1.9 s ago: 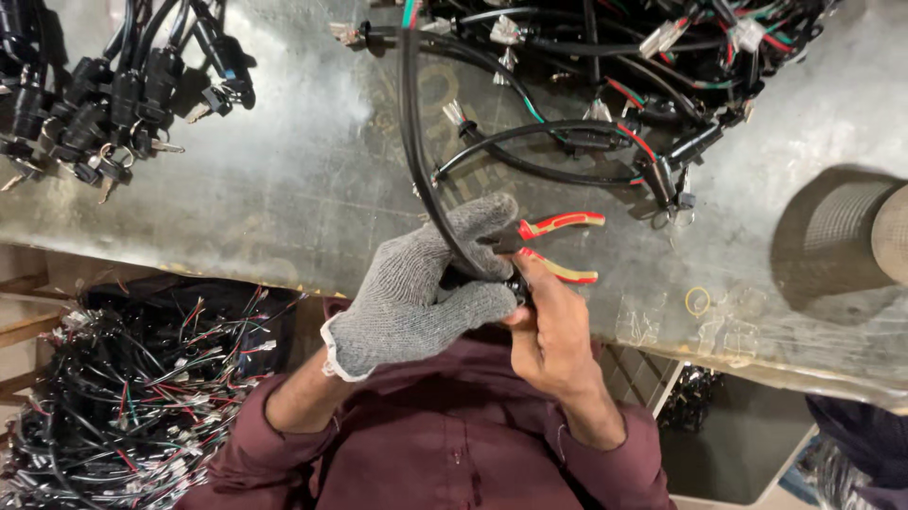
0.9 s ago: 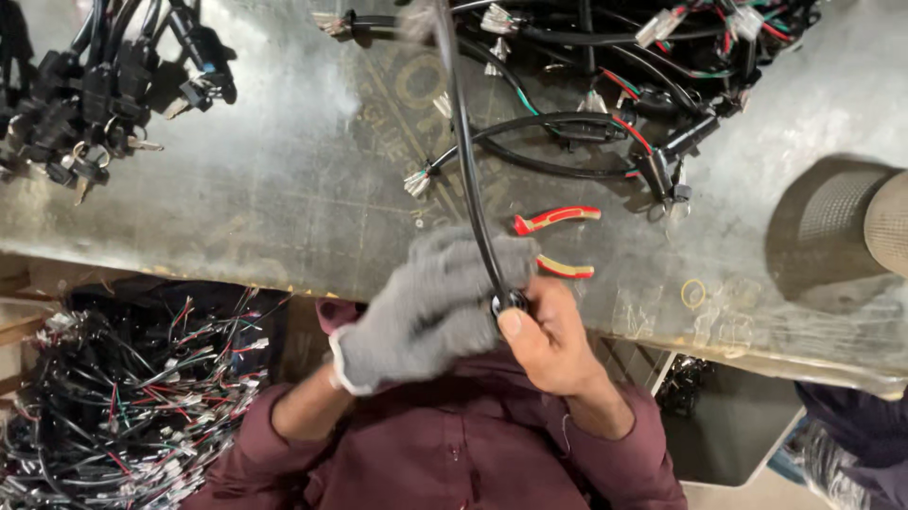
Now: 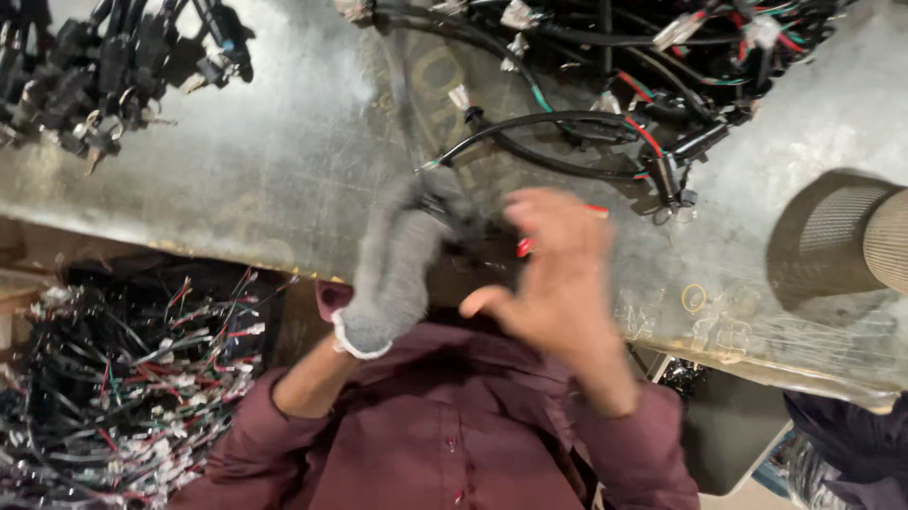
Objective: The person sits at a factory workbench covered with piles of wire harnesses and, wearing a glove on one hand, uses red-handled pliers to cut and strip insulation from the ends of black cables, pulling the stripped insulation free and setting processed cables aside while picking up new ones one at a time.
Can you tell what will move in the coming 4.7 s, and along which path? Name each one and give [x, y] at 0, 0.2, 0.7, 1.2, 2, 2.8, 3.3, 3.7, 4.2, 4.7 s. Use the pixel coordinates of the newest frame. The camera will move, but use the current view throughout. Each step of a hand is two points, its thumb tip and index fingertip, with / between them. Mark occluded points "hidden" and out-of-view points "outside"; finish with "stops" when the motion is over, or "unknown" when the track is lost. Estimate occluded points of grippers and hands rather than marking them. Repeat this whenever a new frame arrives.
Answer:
red-handled pliers: [528, 238] [540, 242] [530, 273] [529, 282] [517, 287] [523, 243] [541, 219] stops
black cable harness with key switch: [414, 149] [444, 176] [578, 257] [566, 203] [564, 200] [322, 231] hidden hidden hidden hidden
black cable harness with key switch: [576, 116] [576, 116] [576, 116] [576, 116] [576, 116] [576, 116] [681, 160] [606, 218] [467, 305] [617, 400]
left hand: [443, 231]/[443, 194] [425, 246]/[437, 216] [466, 320]/[470, 261] [488, 333]/[482, 240] [479, 307]/[479, 219] [359, 254]/[319, 185] [490, 288]/[478, 218] [494, 326]/[504, 315] [407, 261]/[424, 270] [570, 433]/[576, 431]
right hand: [475, 288]/[517, 224] [523, 262]/[555, 226] [507, 271]/[518, 251] [500, 274]/[518, 255] [496, 305]/[515, 275] [486, 281]/[530, 228] [672, 162]/[673, 173] [557, 294]/[501, 285] [454, 330]/[485, 342] outside/[732, 398]

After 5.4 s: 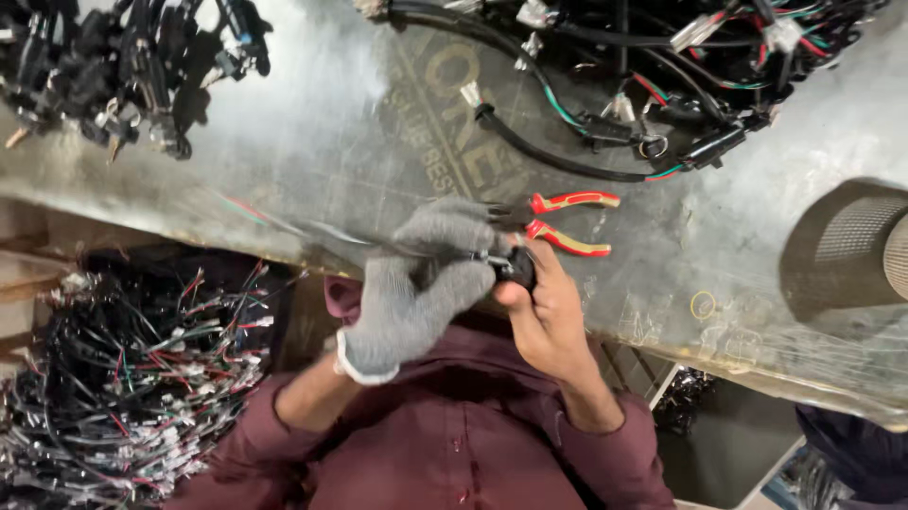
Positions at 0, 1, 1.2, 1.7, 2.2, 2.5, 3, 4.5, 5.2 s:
red-handled pliers: [548, 220] [548, 220] [548, 220] [548, 220] [546, 234] [560, 285] [544, 275] [525, 305] [540, 232]
black cable harness with key switch: [404, 251] [431, 231] [422, 220] [432, 166] [499, 142] [589, 178] [592, 209] [600, 250] hidden
black cable harness with key switch: [596, 173] [596, 173] [596, 173] [596, 173] [596, 173] [596, 173] [596, 173] [596, 173] [644, 170]
left hand: [481, 273]/[479, 238] [501, 297]/[504, 270] [497, 317]/[513, 276] [490, 275]/[501, 263] [459, 253]/[477, 226] [508, 320]/[518, 244] [498, 340]/[504, 234] [494, 338]/[505, 252] [417, 237]/[395, 172]
right hand: [502, 289]/[511, 251] [509, 299]/[505, 312] [503, 290]/[503, 283] [504, 288]/[513, 253] [531, 247]/[566, 214] [545, 274]/[548, 249] [512, 272]/[533, 253] [499, 293]/[512, 275] [644, 181]/[653, 166]

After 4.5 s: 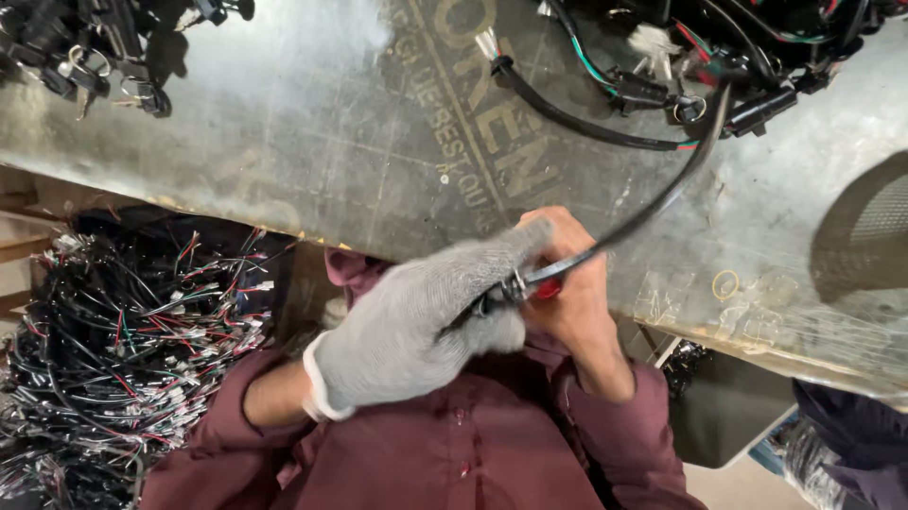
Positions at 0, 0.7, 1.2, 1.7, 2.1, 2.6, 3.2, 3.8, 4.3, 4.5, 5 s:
red-handled pliers: [543, 285] [566, 206] [566, 206] [566, 206] [566, 206] [566, 206] [566, 206] [566, 206] [566, 206] [566, 206] [613, 204]
black cable harness with key switch: [607, 136] [685, 134] [770, 281] [516, 270] [668, 403] [497, 110] [407, 175] [489, 163] [467, 229] [460, 131] [562, 109]
left hand: [509, 319]/[525, 227] [424, 204]/[401, 132] [540, 246]/[562, 218] [508, 290]/[520, 269] [613, 432]/[617, 413] [488, 216]/[516, 194] [518, 276]/[495, 170] [538, 290]/[564, 216] [512, 302]/[522, 284] [502, 243]/[519, 206] [479, 240]/[497, 203]
right hand: [510, 266]/[526, 248] [681, 147]/[693, 130] [638, 290]/[613, 281] [509, 286]/[516, 257] outside/[840, 439] [562, 222]/[543, 179] [533, 259]/[534, 219] [532, 263]/[513, 243] [515, 297]/[488, 254] [527, 241]/[533, 198] [611, 235]/[608, 195]

